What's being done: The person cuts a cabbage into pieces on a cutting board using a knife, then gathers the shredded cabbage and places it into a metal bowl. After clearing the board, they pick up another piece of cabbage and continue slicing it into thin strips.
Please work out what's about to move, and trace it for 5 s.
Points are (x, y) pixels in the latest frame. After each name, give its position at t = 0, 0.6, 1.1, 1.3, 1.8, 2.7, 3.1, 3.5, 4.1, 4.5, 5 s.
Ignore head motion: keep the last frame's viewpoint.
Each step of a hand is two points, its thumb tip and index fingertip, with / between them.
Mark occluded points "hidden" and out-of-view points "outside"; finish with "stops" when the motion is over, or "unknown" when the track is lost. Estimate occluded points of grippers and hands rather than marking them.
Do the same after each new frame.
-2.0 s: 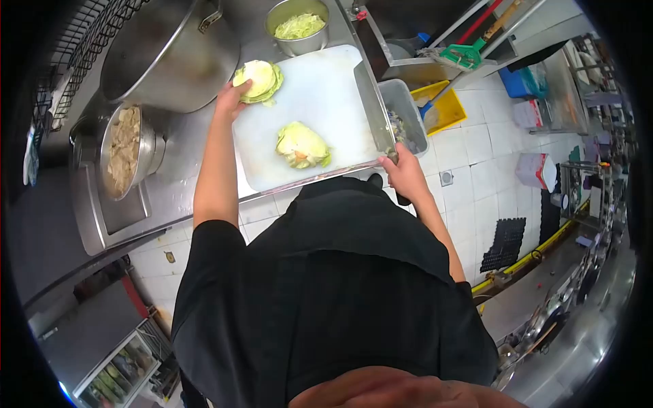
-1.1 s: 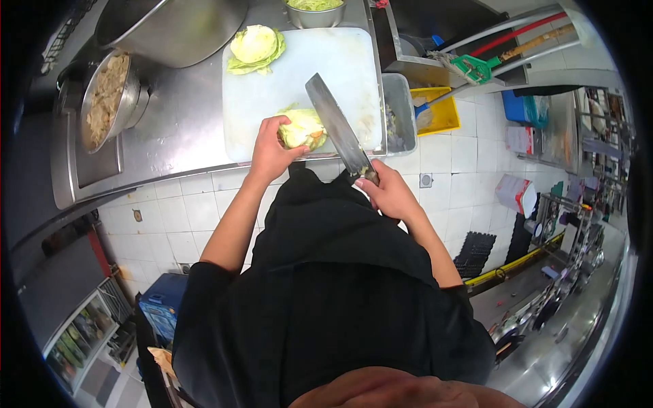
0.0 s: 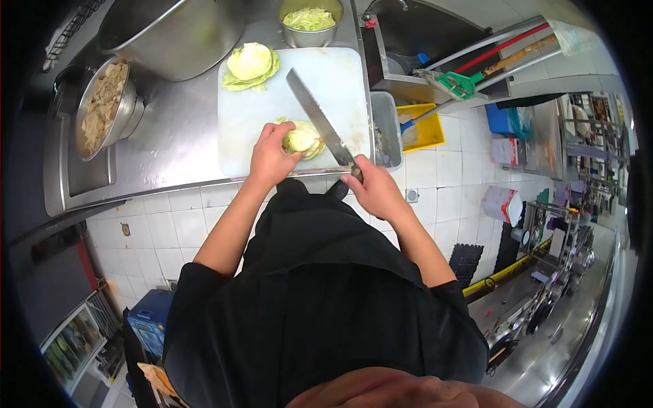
wooden-handled kitchen knife: (322, 122) (312, 130) (346, 109) (345, 121) (370, 129) (363, 135) (305, 150) (305, 144) (339, 139) (336, 153) (347, 143)
cabbage core chunk: hidden hidden (304, 142) (303, 135) (294, 99) hidden hidden hidden hidden hidden hidden
left hand: (300, 155)/(291, 129) (302, 155)/(303, 130) (303, 152)/(295, 119) (305, 144)/(301, 127) (302, 102)/(301, 93) (286, 156)/(284, 133) (290, 153)/(283, 135) (296, 150)/(288, 132) (296, 135)/(285, 125) (297, 134)/(297, 124) (297, 115)/(293, 113)
right hand: (345, 178)/(357, 171) (332, 179)/(341, 171) (355, 160)/(363, 158) (355, 173)/(362, 170) (368, 176)/(375, 176) (378, 190)/(386, 185) (342, 201)/(351, 194) (333, 190)/(338, 185) (352, 188)/(359, 182) (352, 199)/(358, 196) (357, 194)/(361, 190)

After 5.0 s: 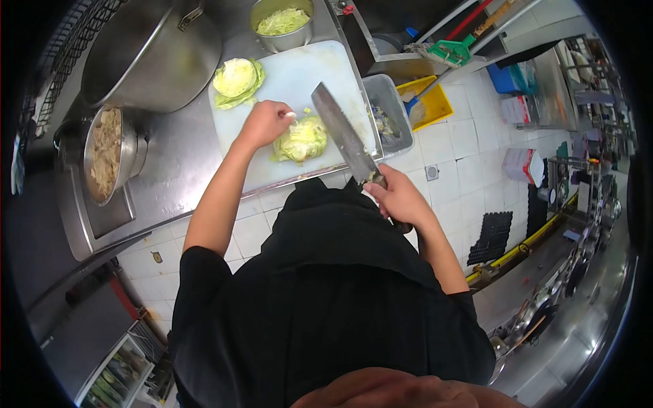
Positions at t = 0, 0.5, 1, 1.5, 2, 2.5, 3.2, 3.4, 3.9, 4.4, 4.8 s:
wooden-handled kitchen knife: (346, 138) (423, 139) (412, 147) (358, 133) (333, 138) (337, 129) (356, 127) (346, 129) (345, 138) (336, 141) (348, 116)
cabbage wedge: (301, 140) (301, 140) (301, 140) (303, 136) (311, 143) (308, 139) (308, 135) (308, 138) (308, 141) (319, 147) (322, 143)
small white cabbage scrap: (291, 115) (396, 94) hidden hidden hidden hidden hidden hidden hidden hidden hidden
pile of cabbage trimmings: hidden hidden hidden hidden hidden (332, 114) (331, 106) (356, 108) stops
left hand: (292, 119)/(288, 118) (391, 99)/(393, 86) (302, 172)/(308, 132) (302, 119)/(294, 102) (309, 129)/(310, 123) (306, 130)/(305, 118) (305, 128)/(301, 116) (307, 129)/(303, 115) (304, 127)/(296, 119) (313, 146)/(313, 131) (313, 144)/(312, 127)
right hand: (366, 187)/(370, 182) (418, 181)/(421, 183) (415, 183)/(418, 180) (376, 176)/(382, 166) (359, 187)/(364, 180) (371, 170)/(373, 162) (372, 167)/(376, 158) (368, 173)/(371, 164) (364, 179)/(368, 170) (376, 193)/(375, 181) (371, 166)/(371, 157)

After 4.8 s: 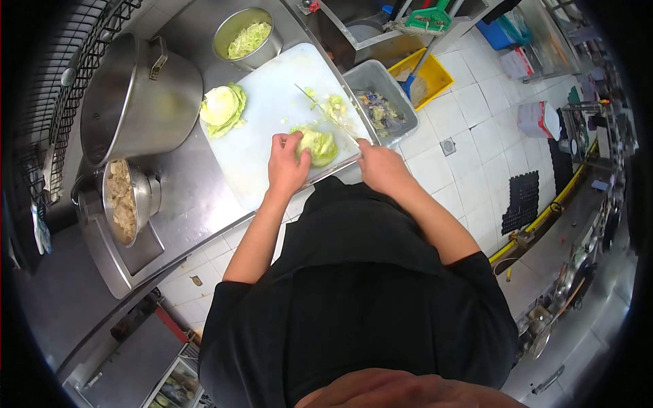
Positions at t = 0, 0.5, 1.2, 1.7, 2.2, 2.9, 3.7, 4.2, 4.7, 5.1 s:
wooden-handled kitchen knife: (331, 115) (332, 141) (342, 99) (376, 99) (395, 105) (358, 105) (386, 122) (340, 98) (298, 95) (299, 96)
cabbage wedge: (317, 146) (323, 138) (324, 136) (318, 137) (316, 137) (317, 137) (315, 138) (290, 137) (283, 145) (292, 145)
pile of cabbage trimmings: (333, 106) (334, 106) (337, 101) (374, 102) (382, 108) stops
left hand: (304, 151)/(299, 135) (314, 140)/(304, 123) (315, 141)/(306, 124) (316, 142)/(282, 127) (318, 143)/(290, 128) (320, 142)/(290, 127) (317, 144)/(292, 126) (289, 146)/(271, 121) (289, 159)/(277, 135) (305, 165)/(306, 142)
right hand: (365, 160)/(365, 151) (373, 189)/(369, 170) (364, 140)/(365, 125) (392, 138)/(392, 126) (399, 128)/(401, 116) (371, 146)/(372, 131) (393, 155)/(391, 143) (367, 137)/(360, 118) (326, 134)/(313, 110) (328, 133)/(315, 110)

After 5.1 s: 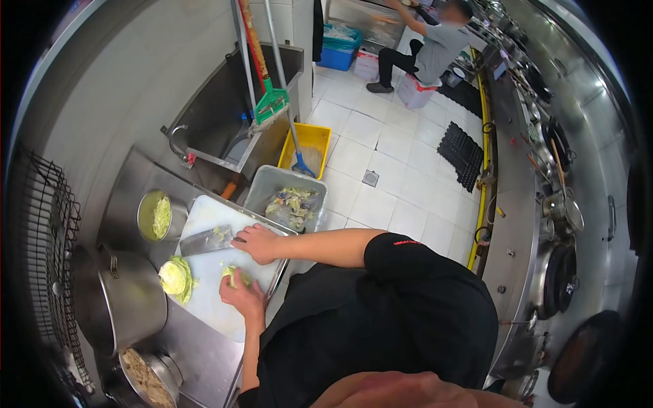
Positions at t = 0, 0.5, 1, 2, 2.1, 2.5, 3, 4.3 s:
left hand: (255, 285)/(241, 269) (248, 278)/(232, 274) (246, 287)/(228, 278) (249, 268)/(240, 264) (246, 269)/(237, 266) (248, 267)/(240, 261) (241, 271)/(232, 262) (247, 268)/(234, 257)
right hand: (254, 251)/(234, 242) (228, 292)/(215, 279) (230, 284)/(225, 275) (234, 299)/(220, 293) (234, 296)/(220, 289) (232, 289)/(218, 283) (232, 300)/(220, 296) (228, 292)/(220, 290)

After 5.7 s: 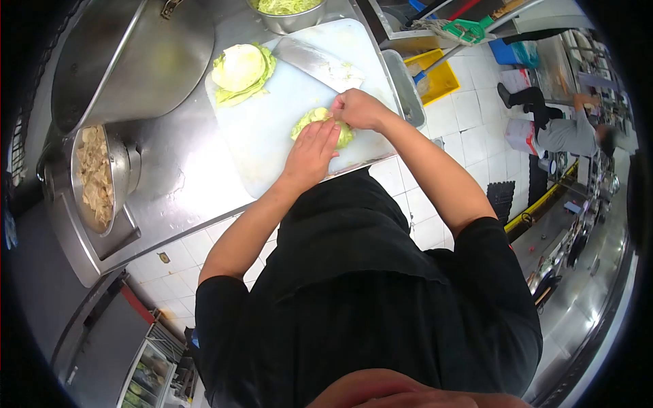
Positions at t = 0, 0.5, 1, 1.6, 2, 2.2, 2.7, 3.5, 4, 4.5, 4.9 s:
wooden-handled kitchen knife: (335, 71) (335, 71) (335, 71) (335, 71) (335, 71) (335, 71) (335, 71) (335, 71) (332, 73) (349, 87) (349, 98)
cabbage wedge: (322, 128) (332, 128) hidden hidden hidden hidden hidden hidden (340, 128) (343, 123) (347, 123)
left hand: (336, 155)/(337, 127) (346, 141)/(336, 116) (339, 124)/(334, 111) (337, 122)/(332, 109) (338, 118)/(332, 107) (337, 121)/(332, 109) (344, 112)/(338, 99) (341, 109)/(335, 97) (331, 128)/(332, 121) (335, 140)/(341, 124) (334, 127)/(342, 108)
right hand: (335, 115)/(335, 117) (327, 111)/(331, 117) (306, 145)/(303, 132) (303, 132)/(295, 121) (305, 132)/(296, 118) (308, 131)/(299, 117) (310, 142)/(300, 129) (306, 134)/(296, 127) (370, 118)/(372, 99) (383, 134)/(387, 109) (383, 144)/(388, 133)

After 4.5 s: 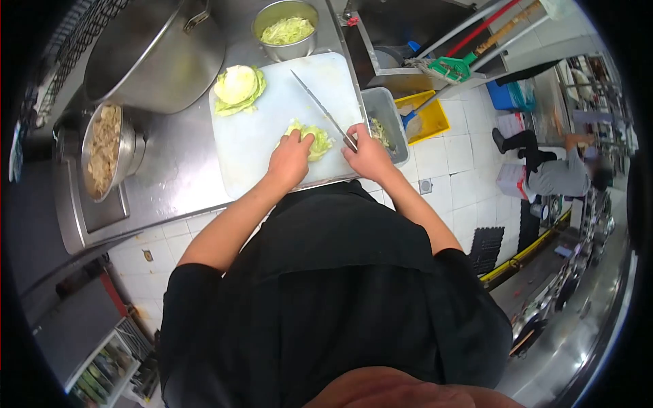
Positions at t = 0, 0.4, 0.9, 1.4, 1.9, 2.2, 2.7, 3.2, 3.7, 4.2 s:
wooden-handled kitchen knife: (325, 113) (323, 122) (316, 115) (323, 126) (322, 127) (321, 123) stops
left hand: (302, 154)/(309, 141) (303, 143)/(314, 129) (302, 142)/(313, 129) (301, 139)/(308, 129) (300, 139)/(310, 127) (302, 139)/(311, 128) (301, 139)/(311, 125) (298, 141)/(307, 129) stops
right hand: (345, 153)/(352, 132) (342, 161)/(348, 151) (329, 157)/(336, 148) (337, 167)/(344, 158) (336, 174)/(344, 164) (330, 169)/(337, 160) (327, 168)/(333, 158) (325, 169)/(331, 159) (325, 170)/(332, 159) (323, 164)/(331, 154)

